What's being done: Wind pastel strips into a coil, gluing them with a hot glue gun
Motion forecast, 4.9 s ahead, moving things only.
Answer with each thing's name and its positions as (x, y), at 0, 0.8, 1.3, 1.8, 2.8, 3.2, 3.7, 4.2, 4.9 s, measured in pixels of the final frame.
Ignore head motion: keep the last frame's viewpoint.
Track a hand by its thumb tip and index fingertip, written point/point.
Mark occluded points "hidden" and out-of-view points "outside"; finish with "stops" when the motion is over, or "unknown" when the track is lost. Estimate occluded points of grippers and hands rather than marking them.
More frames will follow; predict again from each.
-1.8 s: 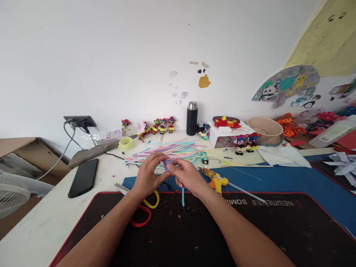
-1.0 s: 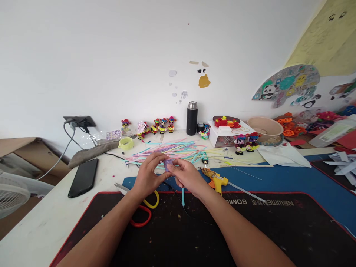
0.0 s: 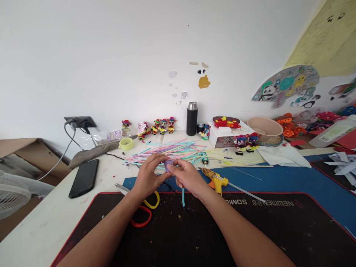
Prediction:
purple and pink strip coil: (169, 165) (170, 163) (169, 163) (168, 168) (166, 169) (165, 168) (166, 168) (167, 160) (164, 159)
left hand: (173, 170)/(170, 160) (171, 169)/(166, 148) (165, 158)/(171, 158) (168, 162)/(167, 163) (168, 163)/(165, 162) (167, 160)/(164, 161) (168, 158)/(168, 162) (167, 163)/(164, 160) (167, 160)/(161, 158)
right hand: (166, 164)/(169, 169) (167, 163)/(169, 164) (167, 164)/(167, 162) (166, 172)/(164, 165) (167, 173)/(165, 169) (167, 165)/(165, 164) (172, 161)/(170, 162) (174, 161)/(172, 159) (172, 165)/(171, 166)

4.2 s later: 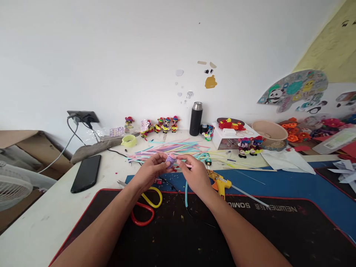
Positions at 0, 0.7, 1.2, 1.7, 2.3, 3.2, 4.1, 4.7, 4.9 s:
purple and pink strip coil: (171, 159) (168, 158) (167, 161) (168, 163) (169, 166) (171, 167) (172, 170) (173, 167) (174, 165)
left hand: (172, 162)/(168, 159) (171, 159)/(165, 157) (171, 163)/(167, 159) (170, 165)/(170, 161) (168, 167)/(170, 165) (169, 169)/(172, 168) (171, 172)/(172, 169) (173, 171)/(171, 165) (173, 167)/(170, 164)
right hand: (178, 160)/(176, 159) (176, 165)/(175, 165) (173, 168)/(172, 169) (175, 166)/(173, 169) (177, 165)/(176, 169) (179, 163)/(178, 169) (179, 162)/(178, 170) (178, 158)/(180, 167) (179, 157)/(180, 165)

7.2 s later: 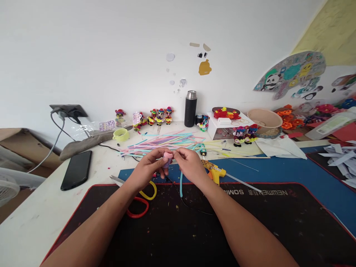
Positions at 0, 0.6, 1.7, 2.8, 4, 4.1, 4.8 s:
right hand: (172, 151)/(173, 159) (172, 154)/(173, 164) (170, 158)/(166, 163) stops

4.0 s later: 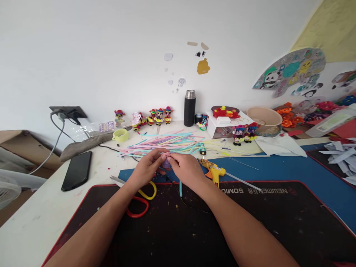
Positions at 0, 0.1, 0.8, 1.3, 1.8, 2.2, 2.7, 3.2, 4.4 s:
left hand: (169, 155)/(171, 153) (170, 155)/(171, 153) (170, 155)/(172, 154) (170, 156)/(169, 156) (165, 153)/(165, 153) (168, 155)/(167, 156) (172, 157)/(169, 158) (175, 160)/(174, 161) (171, 156)/(168, 157)
right hand: (169, 158)/(167, 160) (169, 158)/(167, 161) (169, 158)/(167, 160) (168, 159)/(167, 161) (168, 154)/(165, 152) (170, 154)/(167, 158) (171, 155)/(169, 160) (172, 156)/(171, 160) (172, 155)/(171, 162)

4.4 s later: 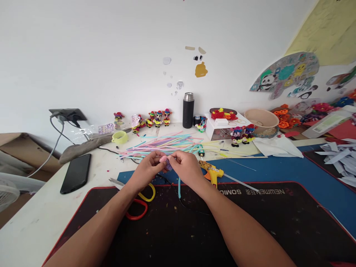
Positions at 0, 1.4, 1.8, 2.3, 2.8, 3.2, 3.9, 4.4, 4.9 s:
purple and pink strip coil: (165, 162) (161, 161) (159, 162) (160, 161) (158, 160) (160, 160) (160, 158) (161, 159) (163, 161)
yellow hot glue gun: (212, 171) (211, 177) (209, 177) (210, 175) (208, 177) (194, 174) (190, 158) (184, 164) (184, 165)
left hand: (170, 158)/(167, 159) (164, 157)/(160, 158) (163, 159)/(159, 159) (162, 159)/(160, 159) (158, 156)/(158, 155) (160, 157)/(161, 154) (163, 155)/(163, 154) (164, 156)/(163, 155) (165, 157)/(164, 156)
right hand: (171, 157)/(170, 164) (209, 180)/(214, 190) (205, 180)/(217, 191) (209, 176)/(215, 187) (207, 186)/(208, 192) (192, 174)/(187, 183) (186, 158)/(180, 167) (175, 166)/(177, 177) (176, 167)/(181, 184)

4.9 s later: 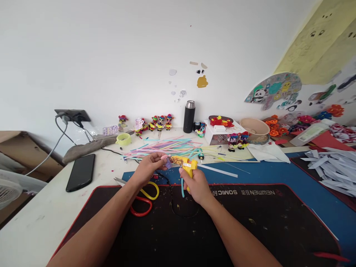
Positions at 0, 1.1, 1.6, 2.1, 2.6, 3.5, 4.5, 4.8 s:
yellow hot glue gun: (187, 165) (188, 166) (190, 165) (189, 165) (186, 166) (187, 167) (208, 172) (213, 173)
right hand: (179, 167)/(183, 183) (180, 168)/(186, 186) (182, 167)/(187, 185) (181, 168)/(187, 186) (179, 170)/(185, 186) (180, 169)/(185, 185) (202, 168)/(197, 178) (205, 171)/(204, 181)

